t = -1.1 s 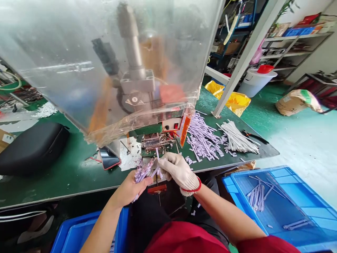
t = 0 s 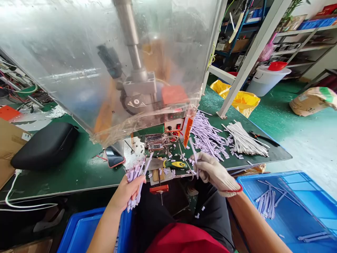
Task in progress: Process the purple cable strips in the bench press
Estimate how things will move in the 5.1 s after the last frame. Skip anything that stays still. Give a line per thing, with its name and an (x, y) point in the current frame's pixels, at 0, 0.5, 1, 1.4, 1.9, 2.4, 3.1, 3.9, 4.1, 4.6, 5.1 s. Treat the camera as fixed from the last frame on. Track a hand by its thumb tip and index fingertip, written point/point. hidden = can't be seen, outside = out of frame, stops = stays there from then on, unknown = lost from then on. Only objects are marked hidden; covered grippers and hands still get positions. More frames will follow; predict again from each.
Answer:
bundle of purple cable strips: (134, 183) (126, 192) (127, 191) (136, 183) (132, 181) (150, 166) (125, 191) (140, 179) (144, 180) (154, 166) (141, 174)
purple cable strip: (146, 171) (135, 182) (134, 182) (144, 181) hidden hidden hidden hidden hidden hidden hidden
purple cable strip: (194, 156) (163, 165) (162, 164) (161, 161) (161, 161) (157, 162) (136, 181) (151, 178) (156, 175) hidden hidden
purple cable strip: hidden hidden hidden hidden hidden hidden (162, 163) (162, 160) (162, 160) (163, 162) (149, 168)
left hand: (145, 174)/(144, 182) (137, 180)/(138, 188) (137, 179)/(137, 188) (147, 180)/(143, 187) (144, 175)/(144, 177) (159, 162)/(156, 169) (136, 178)/(137, 187) (152, 176)/(147, 189) (152, 180)/(146, 192) (163, 162)/(159, 166) (150, 165)/(149, 175)
right hand: (195, 161)/(195, 163) (159, 158)/(163, 167) (159, 156)/(161, 166) (156, 162)/(159, 166) (209, 139)/(212, 140) (204, 149)/(205, 150) (159, 156)/(163, 162) (158, 161)/(161, 166) (172, 153)/(174, 160) (199, 136)/(201, 137) (201, 146)/(198, 151)

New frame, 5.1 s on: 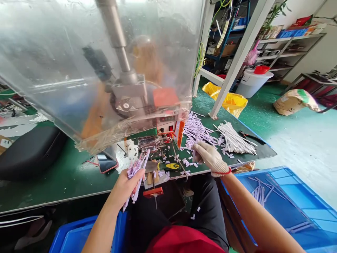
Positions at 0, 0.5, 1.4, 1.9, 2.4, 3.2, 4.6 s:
bundle of purple cable strips: (134, 179) (118, 198) (126, 189) (126, 181) (138, 172) (117, 199) (147, 168)
purple cable strip: (142, 171) (128, 185) (139, 177) hidden hidden hidden hidden
purple cable strip: hidden (157, 168) (155, 165) (155, 165) (146, 167) (128, 190) hidden
purple cable strip: hidden hidden hidden hidden (199, 143) (156, 165) (156, 166)
left hand: (144, 168)/(142, 178) (130, 183)/(131, 191) (141, 182)/(139, 191) (140, 174)/(134, 184) (147, 167)/(145, 176) (128, 185)/(129, 195) (154, 163)/(152, 170)
right hand: (194, 148)/(192, 153) (153, 161)/(156, 170) (149, 162)/(152, 165) (194, 146)/(195, 147) (196, 146)/(194, 145) (152, 156)/(154, 164) (202, 147)/(201, 145)

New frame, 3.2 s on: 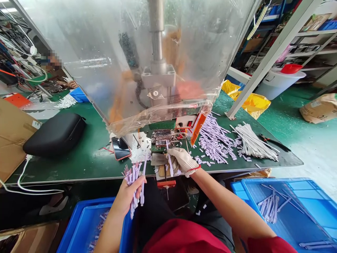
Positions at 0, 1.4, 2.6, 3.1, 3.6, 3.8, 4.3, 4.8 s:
bundle of purple cable strips: (134, 186) (160, 160) (131, 183) (141, 178) (136, 175) (153, 167) (151, 167) (133, 185)
purple cable strip: (170, 159) (170, 160) (143, 174) (157, 168) hidden hidden hidden hidden
purple cable strip: hidden hidden (168, 158) (169, 158) (169, 158) (169, 158) (161, 163) (144, 176)
purple cable strip: hidden hidden hidden hidden hidden hidden (212, 155) (169, 160)
left hand: (145, 174)/(145, 183) (168, 157)/(166, 163) (144, 173)/(144, 181) (155, 172)/(152, 177) (149, 169)/(141, 180) (164, 163)/(161, 167) (162, 160)/(160, 169) (145, 172)/(145, 181)
right hand: (167, 150)/(168, 157) (217, 146)/(215, 144) (166, 151)/(167, 160) (167, 154)/(170, 158) (221, 147)/(220, 148) (224, 157)/(219, 152) (209, 154)/(205, 153) (166, 152)/(165, 163)

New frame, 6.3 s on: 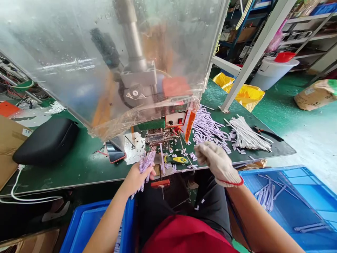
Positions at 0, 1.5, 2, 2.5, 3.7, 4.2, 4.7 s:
bundle of purple cable strips: (145, 169) outside hidden hidden hidden hidden hidden
pile of purple cable strips: (209, 131) (209, 131) (209, 131) (209, 131) (196, 119) (195, 125) (202, 136)
left hand: (153, 167)/(153, 169) (75, 247)/(82, 241) unknown
right hand: (200, 145)/(198, 149) (176, 202)/(179, 199) (214, 168)/(210, 164) (205, 157)/(198, 153) (199, 105)/(199, 106) (193, 118)/(193, 116) (185, 114)/(187, 115)

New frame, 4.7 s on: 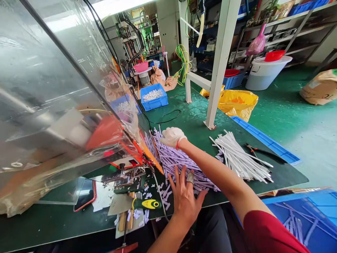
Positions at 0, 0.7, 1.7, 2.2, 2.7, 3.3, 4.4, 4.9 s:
pile of purple cable strips: (182, 163) (182, 164) (173, 161) (174, 160) (186, 164) (192, 168) (175, 180) (175, 180)
left hand: (201, 189)/(193, 171) (201, 190)/(197, 184) (194, 188)/(197, 178) (198, 191)/(198, 178) (203, 191)/(198, 179) (201, 190)/(198, 177) (200, 247)/(207, 243) outside
right hand: (161, 139)/(166, 137) (164, 141)/(164, 142) (152, 133)/(154, 132) (155, 135)/(156, 134) (161, 136)/(157, 133) (162, 143)/(161, 142) (198, 175)/(201, 176) (181, 166)/(186, 164)

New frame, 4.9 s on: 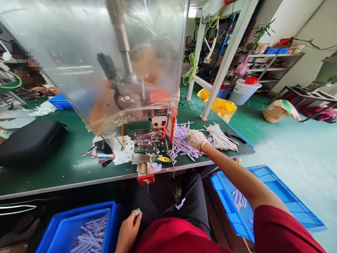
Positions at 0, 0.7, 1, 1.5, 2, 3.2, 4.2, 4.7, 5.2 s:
purple cable strip: hidden (153, 163) (148, 158) (147, 156) (146, 158) (140, 158) (128, 173) (141, 177) (142, 152)
purple cable strip: hidden hidden hidden hidden hidden (166, 157) (148, 157) stops
left hand: (138, 214)/(142, 216) (135, 189)/(139, 189) (132, 179)/(136, 180) (131, 180)/(133, 181) (133, 168)/(137, 169) (144, 149)/(143, 156) (133, 165)/(132, 172) (136, 174)/(135, 177) (152, 151)/(152, 156)
right hand: (186, 138)/(188, 139) (152, 152)/(156, 158) (145, 149)/(150, 154) (144, 146)/(148, 151) (144, 146)/(148, 151) (163, 149)/(166, 156) (147, 147)/(150, 152) (167, 169)/(169, 177) (196, 148)/(197, 150)

